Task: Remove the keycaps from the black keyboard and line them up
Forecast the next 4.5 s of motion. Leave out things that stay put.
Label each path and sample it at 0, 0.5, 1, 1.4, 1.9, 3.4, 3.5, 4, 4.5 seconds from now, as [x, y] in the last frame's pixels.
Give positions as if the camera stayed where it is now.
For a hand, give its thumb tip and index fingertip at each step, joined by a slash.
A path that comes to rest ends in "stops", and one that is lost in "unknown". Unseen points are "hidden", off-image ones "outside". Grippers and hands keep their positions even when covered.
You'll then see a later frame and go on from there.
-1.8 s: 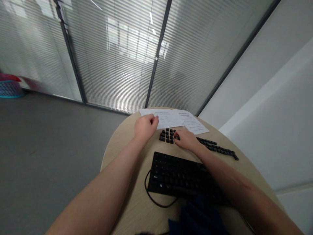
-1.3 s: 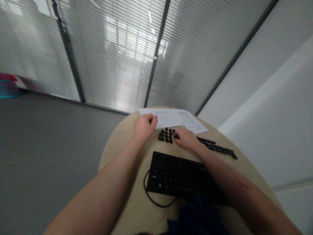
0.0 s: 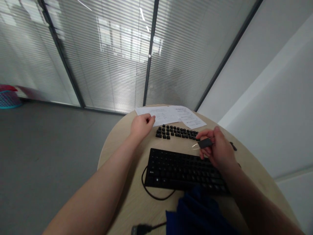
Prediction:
wire keycap puller with black handle: [204, 143] [187, 151] [182, 157] [182, 159] [181, 159] [189, 157] [190, 159] [185, 157] [181, 154]
black keycap: hidden hidden hidden hidden hidden [173, 156] [175, 150] [176, 144] [172, 142]
left hand: [153, 117]/[149, 126] [161, 125]/[155, 131] [169, 153]/[167, 151] [168, 160]/[169, 154] [168, 160]/[170, 155] [169, 155]/[172, 151] [170, 151]/[172, 149] [173, 145]/[169, 145] [171, 143]/[167, 143]
right hand: [213, 126]/[196, 138] [186, 148]/[183, 154] [181, 151]/[178, 160] [181, 149]/[179, 160] [176, 161]/[178, 168] [183, 159]/[182, 162] [184, 160]/[183, 161] [180, 157]/[180, 159] [178, 155]/[176, 157]

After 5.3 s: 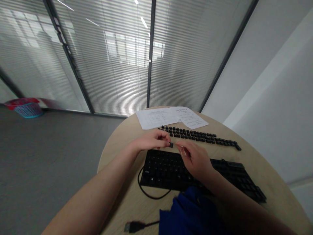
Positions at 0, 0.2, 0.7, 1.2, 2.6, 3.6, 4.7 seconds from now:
wire keycap puller with black handle: [184, 150] [183, 154] hidden hidden hidden [202, 142] [181, 158]
black keycap: [171, 145] [172, 145] [176, 144] [171, 140] stops
left hand: [170, 146]/[167, 146] [171, 147]/[169, 146] [170, 141]/[165, 143] [152, 122]/[149, 128] [149, 121]/[146, 128] [156, 124]/[152, 130] [173, 153]/[170, 155]
right hand: [179, 149]/[175, 147] [174, 151]/[173, 146] [177, 148]/[176, 144] [173, 141]/[173, 139] [175, 141]/[175, 141] [206, 127]/[192, 134] [181, 150]/[178, 160]

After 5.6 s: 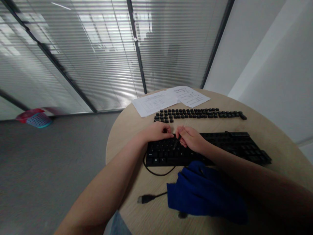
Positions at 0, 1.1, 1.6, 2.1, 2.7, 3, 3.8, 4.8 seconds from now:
black keycap: hidden hidden hidden hidden [173, 131] [169, 129] [167, 126] [175, 123]
left hand: [172, 136]/[169, 136] [172, 136]/[169, 137] [172, 136]/[169, 136] [172, 133]/[170, 134] [171, 132]/[168, 133] [168, 131]/[165, 130] [166, 127]/[163, 128] [175, 125]/[171, 126]
right hand: [176, 127]/[177, 138] [170, 149]/[174, 148] [172, 147]/[175, 148] [177, 137]/[179, 139] [169, 145]/[173, 145] [169, 143]/[172, 143] [171, 139]/[172, 140] [177, 128]/[175, 124]

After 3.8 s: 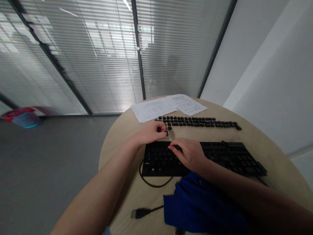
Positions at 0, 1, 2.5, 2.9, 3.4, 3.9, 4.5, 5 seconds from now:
wire keycap puller with black handle: [176, 146] hidden hidden [206, 125] [192, 143] [192, 144] [192, 146] [188, 149]
black keycap: [167, 133] [175, 131] [173, 128] stops
left hand: [165, 135]/[163, 135] [175, 133]/[171, 133] [151, 115]/[151, 119] [153, 117]/[147, 123] [159, 129]/[153, 130] [165, 129]/[154, 134] [167, 138]/[158, 140] [173, 140]/[167, 143]
right hand: [170, 147]/[171, 148] [176, 136]/[174, 131] [176, 128]/[175, 126] [208, 109]/[193, 122] [191, 143]/[188, 144] [193, 135]/[190, 144] [193, 137]/[190, 146] [186, 141]/[186, 150]

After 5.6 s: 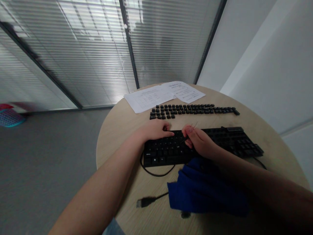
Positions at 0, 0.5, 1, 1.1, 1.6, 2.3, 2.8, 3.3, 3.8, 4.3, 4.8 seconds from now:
wire keycap puller with black handle: [187, 136] [187, 138] [191, 140] [191, 140] [195, 136] [185, 137] [192, 139] [196, 132] [188, 137] hidden hidden
black keycap: hidden hidden hidden hidden [177, 129] [177, 128] [175, 125] [172, 126] [170, 127] [173, 124] [184, 130]
left hand: [173, 134]/[165, 135] [173, 135]/[166, 134] [173, 134]/[165, 134] [172, 134]/[165, 134] [174, 126]/[169, 130] [176, 130]/[172, 132] [173, 127]/[170, 128] [168, 119]/[166, 120] [169, 127]/[167, 128] [172, 125]/[168, 127] [184, 132]/[180, 133]
right hand: [185, 127]/[185, 138] [180, 140]/[184, 147] [185, 142]/[186, 149] [189, 138]/[188, 146] [191, 136]/[187, 139] [182, 144]/[183, 147] [186, 139]/[186, 143] [190, 133]/[188, 137] [192, 141]/[193, 149] [193, 141]/[185, 137] [184, 134]/[184, 131]

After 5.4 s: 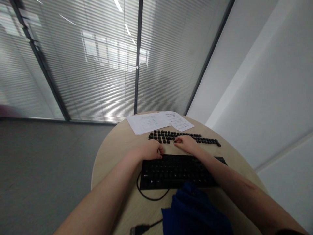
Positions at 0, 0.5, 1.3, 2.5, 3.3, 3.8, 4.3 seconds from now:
wire keycap puller with black handle: hidden hidden hidden [188, 155] [186, 160] stops
left hand: [160, 158]/[164, 157] [159, 158]/[163, 156] [160, 158]/[163, 157] [164, 151]/[163, 152] [169, 160]/[168, 156] stops
right hand: [175, 144]/[175, 142] [173, 144]/[172, 142] [173, 143]/[171, 141] [188, 152]/[185, 155] [187, 151]/[185, 160] [187, 151]/[186, 161] [183, 164]/[184, 168]

